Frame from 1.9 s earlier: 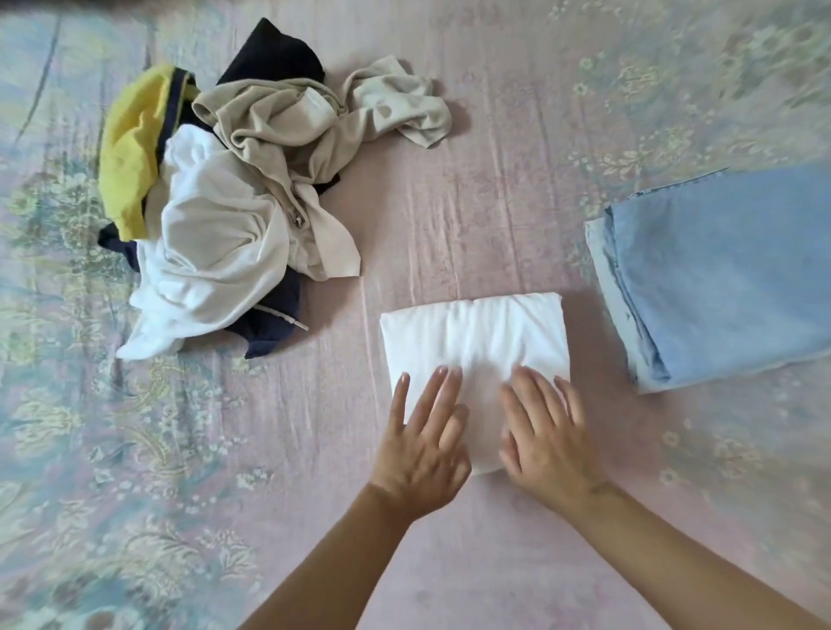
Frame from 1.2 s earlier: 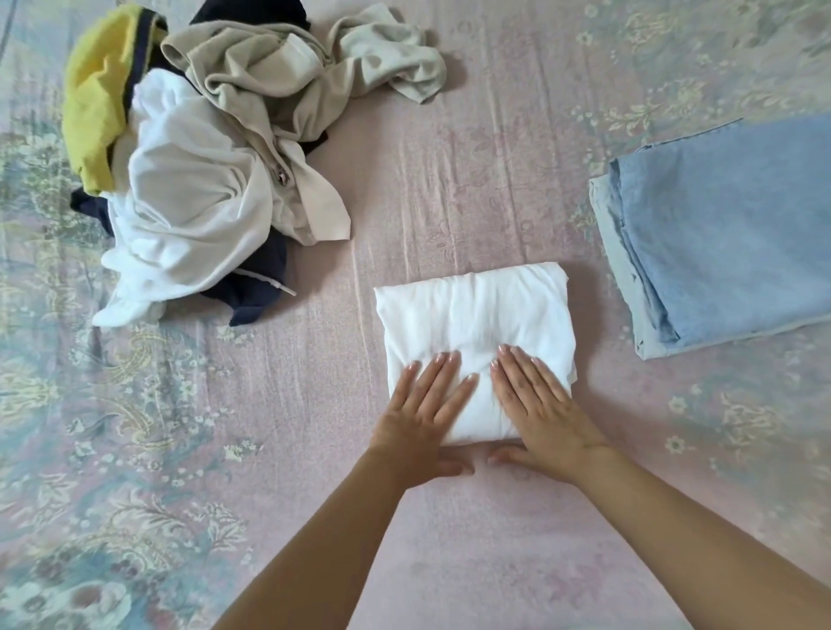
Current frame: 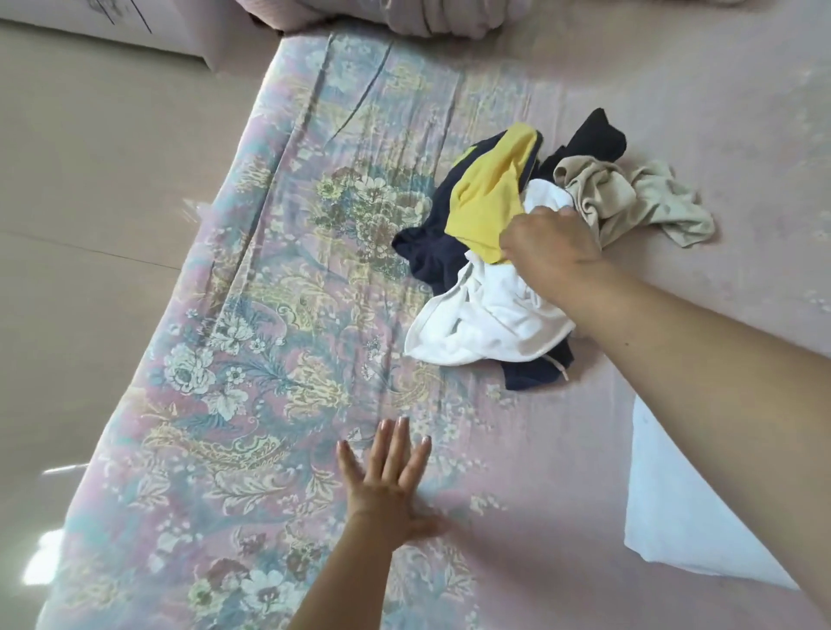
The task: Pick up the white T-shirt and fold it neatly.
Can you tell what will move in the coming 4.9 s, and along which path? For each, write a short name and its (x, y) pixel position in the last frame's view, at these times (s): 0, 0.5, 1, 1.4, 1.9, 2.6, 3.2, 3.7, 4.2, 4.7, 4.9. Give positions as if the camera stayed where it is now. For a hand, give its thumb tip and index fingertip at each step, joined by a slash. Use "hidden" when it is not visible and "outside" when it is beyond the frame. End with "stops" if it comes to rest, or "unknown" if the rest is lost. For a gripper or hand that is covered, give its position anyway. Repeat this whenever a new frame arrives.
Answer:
white V-neck T-shirt: (496, 301) (498, 299) (544, 259) hidden hidden hidden hidden hidden hidden hidden hidden
left hand: (448, 516)/(422, 434) (435, 516)/(425, 431) (437, 454)/(432, 394) unknown
right hand: (515, 244)/(502, 229) (515, 332)/(543, 263) (653, 230)/(621, 199) unknown

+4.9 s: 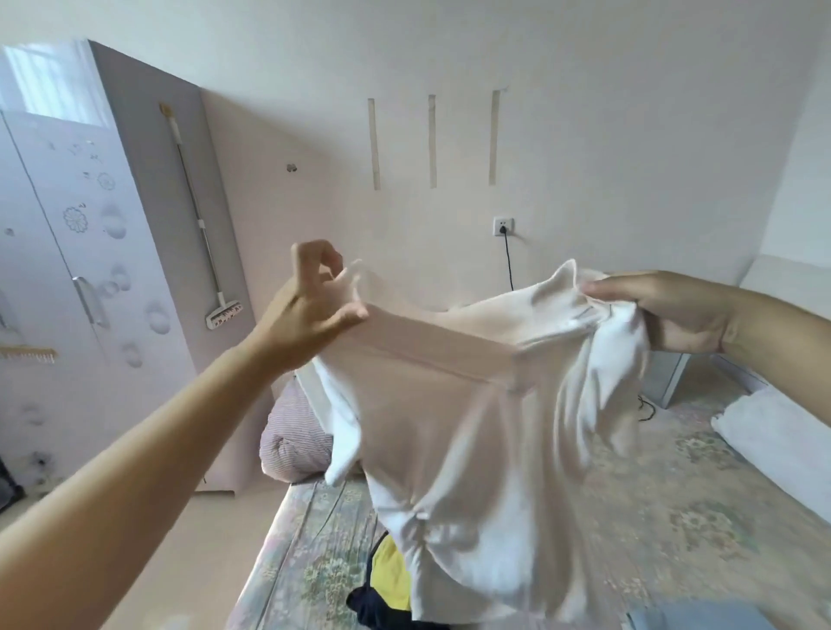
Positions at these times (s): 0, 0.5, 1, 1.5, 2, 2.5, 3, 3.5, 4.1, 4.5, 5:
white V-neck T-shirt: (480, 448) (457, 400) (444, 392) (416, 373) (375, 391) (382, 396) (390, 376) (405, 398) (404, 415) (408, 418) (410, 454)
left hand: (370, 291)/(343, 268) (340, 242)/(332, 240) (280, 208)/(257, 208) (236, 175)/(245, 180) (226, 149)/(239, 165) (232, 197)/(236, 217) (232, 205)/(224, 216) (241, 229)/(240, 238) (284, 285)/(280, 293) (294, 304)/(286, 310) (383, 326)/(387, 350)
right hand: (579, 291)/(547, 303) (600, 217)/(573, 250) (601, 187)/(561, 228) (540, 170)/(542, 190) (523, 292)/(512, 292) (507, 250)/(482, 250) (515, 219)/(502, 219) (501, 273)/(511, 270) (490, 274)/(484, 291) (476, 310)/(474, 325) (397, 328)/(401, 340)

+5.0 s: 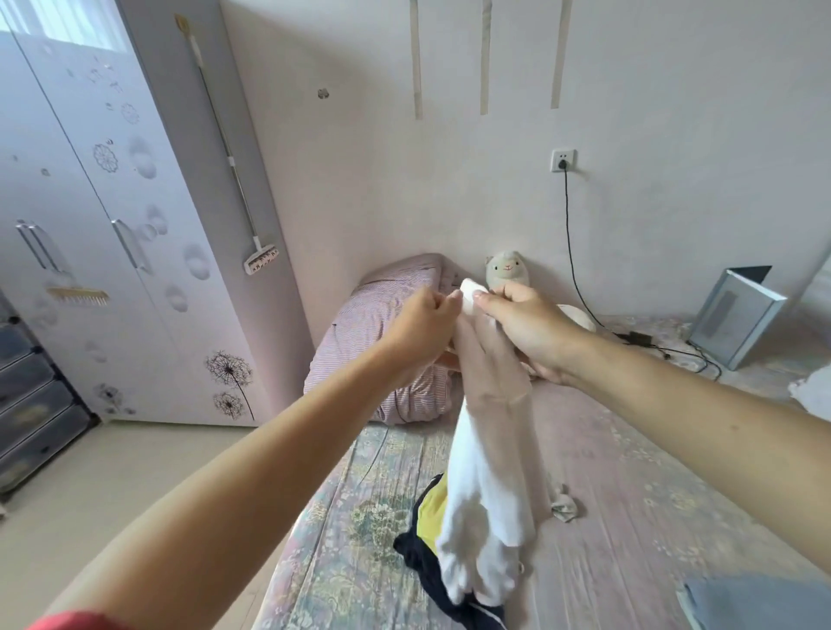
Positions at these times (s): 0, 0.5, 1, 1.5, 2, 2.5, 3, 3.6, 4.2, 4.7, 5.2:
white V-neck T-shirt: (491, 448) (498, 426) (472, 455) (413, 337) (419, 344) (434, 365) (393, 416) (361, 564) outside outside outside
left hand: (454, 288)/(462, 320) (448, 310)/(444, 266) (474, 303)/(452, 290) (464, 148)/(440, 143) (329, 142)/(323, 165) (350, 209)/(337, 220) (317, 361)/(300, 359) outside outside outside outside
right hand: (473, 292)/(479, 308) (469, 326)/(464, 298) (485, 296)/(492, 250) (506, 379)/(511, 348) (568, 287)/(564, 267) (578, 298)/(569, 288) (476, 346)/(470, 342) (431, 539)/(424, 540) outside outside outside

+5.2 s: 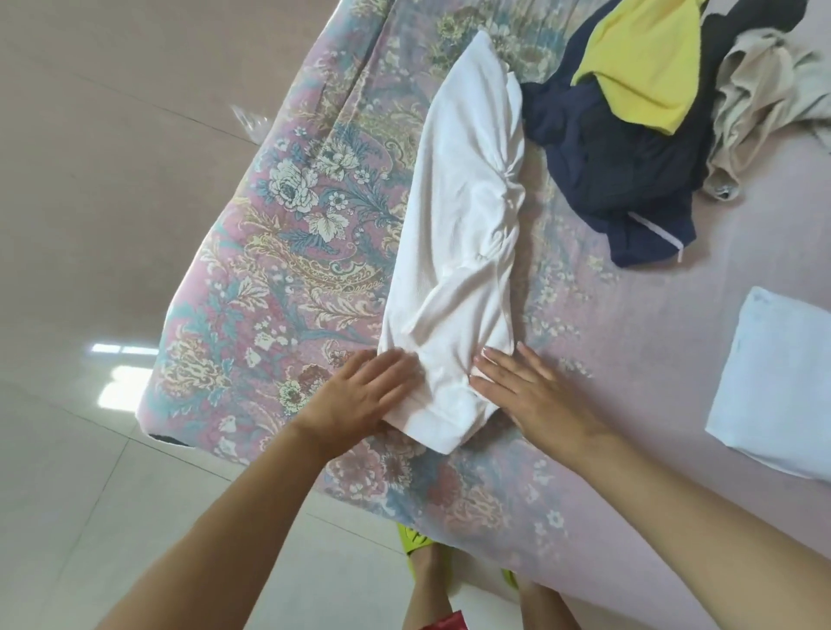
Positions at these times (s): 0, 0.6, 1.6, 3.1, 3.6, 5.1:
white V-neck T-shirt: (454, 253) (482, 305) (476, 310) (481, 313) (478, 314) (469, 319)
left hand: (376, 430)/(405, 378) (428, 352)/(426, 357) (428, 422)/(453, 385) (408, 319)/(408, 323) (380, 374)/(388, 375) (437, 281)/(412, 307)
right hand: (525, 412)/(482, 381) (546, 365)/(539, 368) (513, 449)/(510, 375) (564, 317)/(573, 326) (568, 375)/(563, 381) (508, 277)/(522, 305)

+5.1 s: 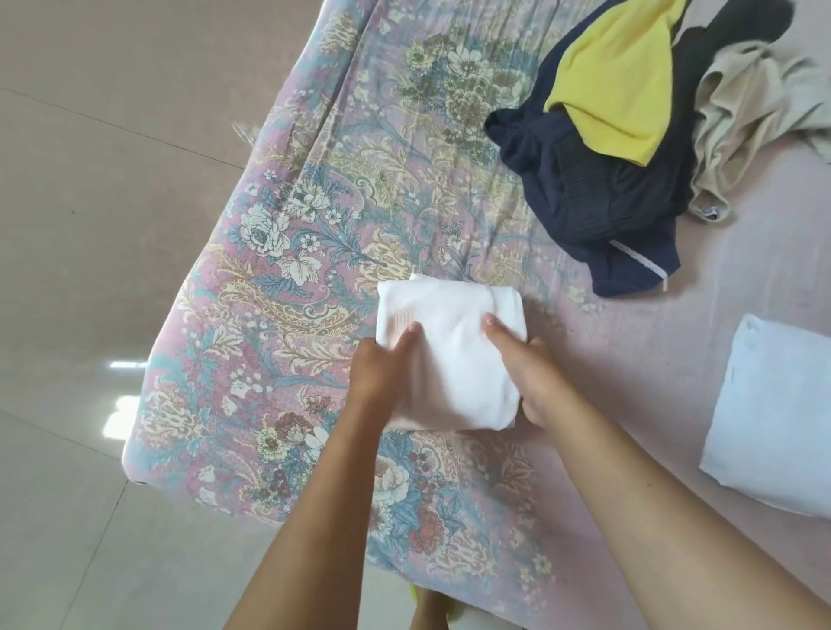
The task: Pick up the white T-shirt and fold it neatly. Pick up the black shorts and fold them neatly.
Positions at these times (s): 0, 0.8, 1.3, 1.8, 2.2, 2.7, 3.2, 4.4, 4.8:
white V-neck T-shirt: (451, 353) outside (808, 413) (811, 422) (811, 422) (811, 422) (811, 422) hidden hidden
black drawstring shorts: (649, 171) (649, 171) (649, 171) (649, 171) (649, 171) (686, 117) outside hidden hidden
left hand: (410, 323)/(389, 346) outside outside (663, 384)/(642, 338) (531, 376)/(508, 304) (516, 357)/(509, 291) unknown
right hand: (483, 316)/(502, 339) outside outside outside/(828, 365) (610, 252)/(623, 197) (695, 173)/(684, 179) unknown

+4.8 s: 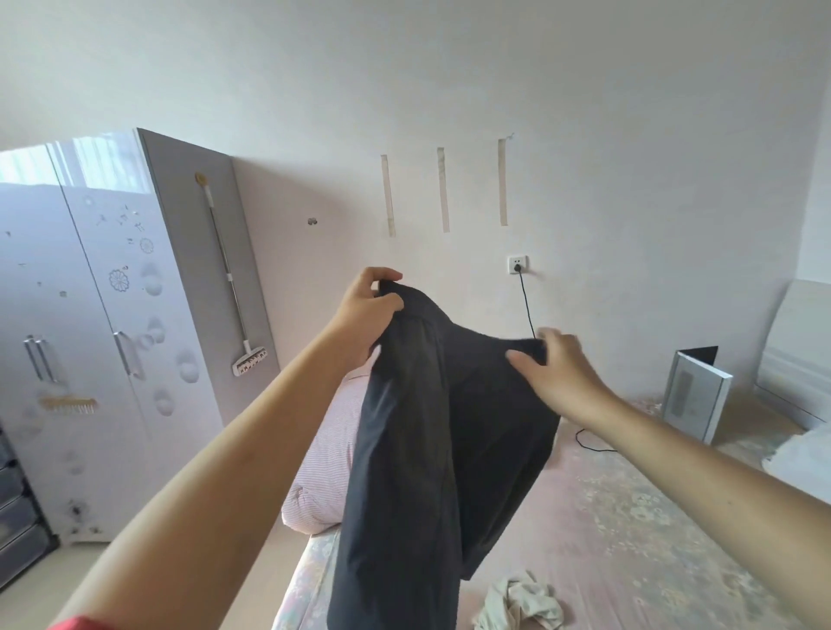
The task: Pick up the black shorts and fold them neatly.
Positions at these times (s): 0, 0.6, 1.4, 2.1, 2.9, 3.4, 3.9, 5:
black drawstring shorts: (435, 448) (462, 486) (506, 480) (418, 463) (462, 466) (455, 495) (430, 500) (377, 545)
left hand: (397, 304)/(405, 276) (357, 355)/(361, 348) (433, 396)/(436, 394) (401, 311)/(389, 296) (328, 322)/(311, 318) (347, 372)/(327, 361) (414, 353)/(421, 367) (342, 442)/(327, 421)
right hand: (503, 351)/(528, 340) (449, 322)/(445, 332) (472, 307)/(453, 294) (527, 431)/(556, 417) (546, 319)/(566, 305) (526, 364)/(532, 370) (429, 360)/(419, 375) (403, 441)/(401, 421)

